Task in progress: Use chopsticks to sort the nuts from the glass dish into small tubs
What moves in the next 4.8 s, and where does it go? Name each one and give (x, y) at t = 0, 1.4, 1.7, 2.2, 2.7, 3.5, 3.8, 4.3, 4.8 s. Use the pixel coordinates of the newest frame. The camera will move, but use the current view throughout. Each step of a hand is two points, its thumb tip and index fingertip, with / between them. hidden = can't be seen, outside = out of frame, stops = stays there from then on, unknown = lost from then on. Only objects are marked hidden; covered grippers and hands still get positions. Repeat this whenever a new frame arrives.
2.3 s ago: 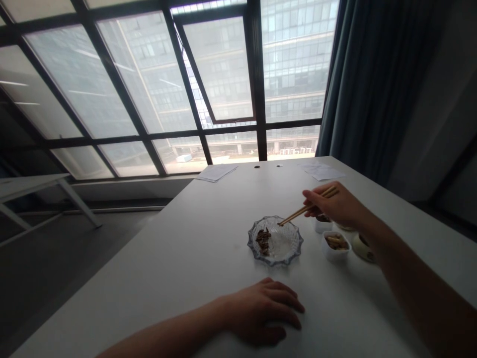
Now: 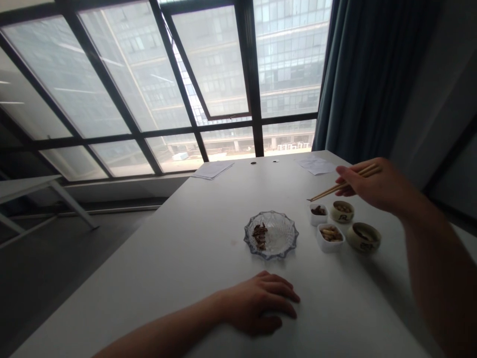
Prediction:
pair of wooden chopsticks: (344, 184) (283, 216) (284, 215) (308, 195) (342, 185) (290, 216) (286, 217) (293, 209) (347, 184)
right hand: (329, 170)/(334, 183) (271, 207)/(280, 220) (271, 203)/(279, 218) (299, 180)/(303, 194) (328, 173)/(334, 185) (281, 210)/(285, 220) (276, 211)/(283, 222) (283, 192)/(290, 209) (332, 167)/(338, 182)

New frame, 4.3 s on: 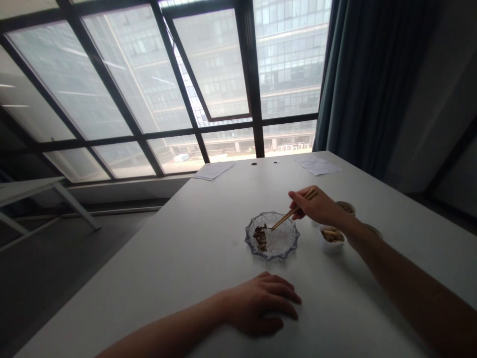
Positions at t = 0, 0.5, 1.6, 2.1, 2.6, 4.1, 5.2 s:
pair of wooden chopsticks: (294, 210) (348, 185) (281, 219) (309, 196) (343, 184) (336, 186) (279, 219)
right hand: (284, 193)/(291, 210) (333, 168)/(339, 182) (271, 213)/(280, 224) (300, 186)/(302, 199) (326, 174)/(331, 185) (323, 171)/(328, 184) (271, 214)/(278, 224)

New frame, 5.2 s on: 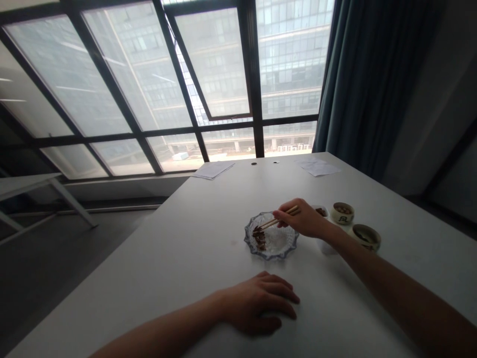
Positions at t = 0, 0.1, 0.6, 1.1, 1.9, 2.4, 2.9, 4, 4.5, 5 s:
pair of wooden chopsticks: (279, 219) (279, 219) (335, 186) (339, 187) (276, 223) (276, 224) (333, 188) (297, 214) (286, 221) (287, 221)
right hand: (271, 213)/(277, 224) (271, 211)/(277, 223) (322, 174)/(325, 184) (325, 175)/(327, 187) (268, 222)/(273, 230) (264, 222)/(271, 233) (320, 179)/(322, 188) (288, 212)/(289, 220) (277, 220)/(281, 228) (276, 216)/(282, 226)

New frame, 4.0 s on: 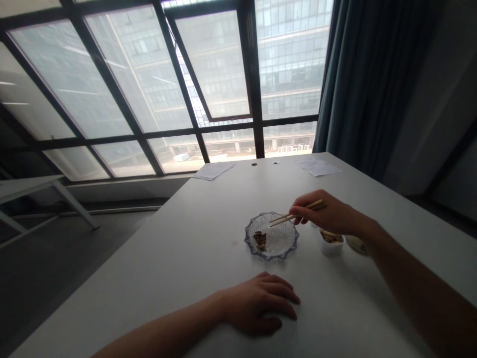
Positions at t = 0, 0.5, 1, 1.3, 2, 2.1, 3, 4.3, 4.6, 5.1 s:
pair of wooden chopsticks: (297, 214) (286, 222) (287, 221) (287, 221) (293, 215) (294, 214) (341, 185) (277, 224) (278, 223) (342, 191)
small dark nut: hidden hidden hidden hidden hidden hidden hidden hidden (256, 233) (307, 201)
right hand: (288, 213)/(289, 220) (277, 221)/(281, 229) (276, 217)/(282, 226) (276, 214)/(283, 226) (284, 204)/(288, 218) (286, 203)/(289, 217) (331, 172)/(330, 185) (270, 224)/(272, 231) (270, 219)/(274, 230) (327, 184)/(330, 197)

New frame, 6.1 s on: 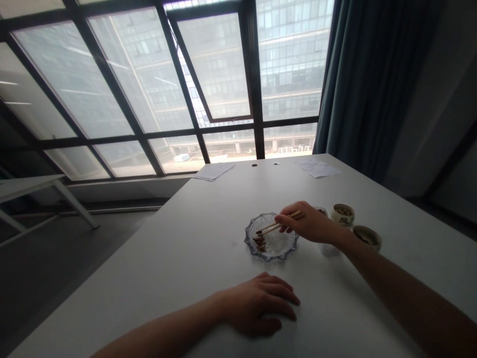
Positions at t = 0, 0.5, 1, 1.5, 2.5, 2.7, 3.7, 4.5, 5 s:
pair of wooden chopsticks: (281, 223) (278, 222) (302, 202) (342, 188) (280, 224) (280, 224) (340, 190) (278, 227) (286, 216)
right hand: (270, 219)/(277, 230) (270, 219)/(275, 229) (292, 193)/(294, 206) (328, 175)/(333, 188) (271, 218)/(277, 230) (271, 214)/(276, 228) (325, 182)/(328, 191) (269, 224)/(272, 233) (278, 208)/(280, 220)

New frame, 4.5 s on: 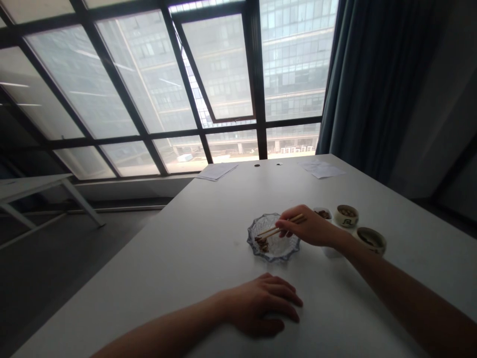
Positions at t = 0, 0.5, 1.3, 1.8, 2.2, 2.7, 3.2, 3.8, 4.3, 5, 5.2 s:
pair of wooden chopsticks: (281, 228) (289, 216) (342, 189) (287, 219) (281, 225) (314, 196) (354, 187) (319, 196) (287, 227) (301, 210) (340, 188)
small dark nut: hidden hidden hidden hidden (259, 237) (279, 208) (323, 206) hidden hidden hidden hidden
small dark nut: hidden hidden hidden hidden hidden hidden hidden hidden hidden (273, 222) (304, 201)
right hand: (272, 225)/(275, 233) (281, 208)/(284, 220) (327, 177)/(331, 187) (277, 213)/(282, 225) (271, 218)/(274, 229) (307, 179)/(306, 196) (340, 171)/(345, 186) (312, 183)/(310, 194) (280, 223)/(284, 233) (292, 200)/(293, 213) (328, 174)/(329, 188)

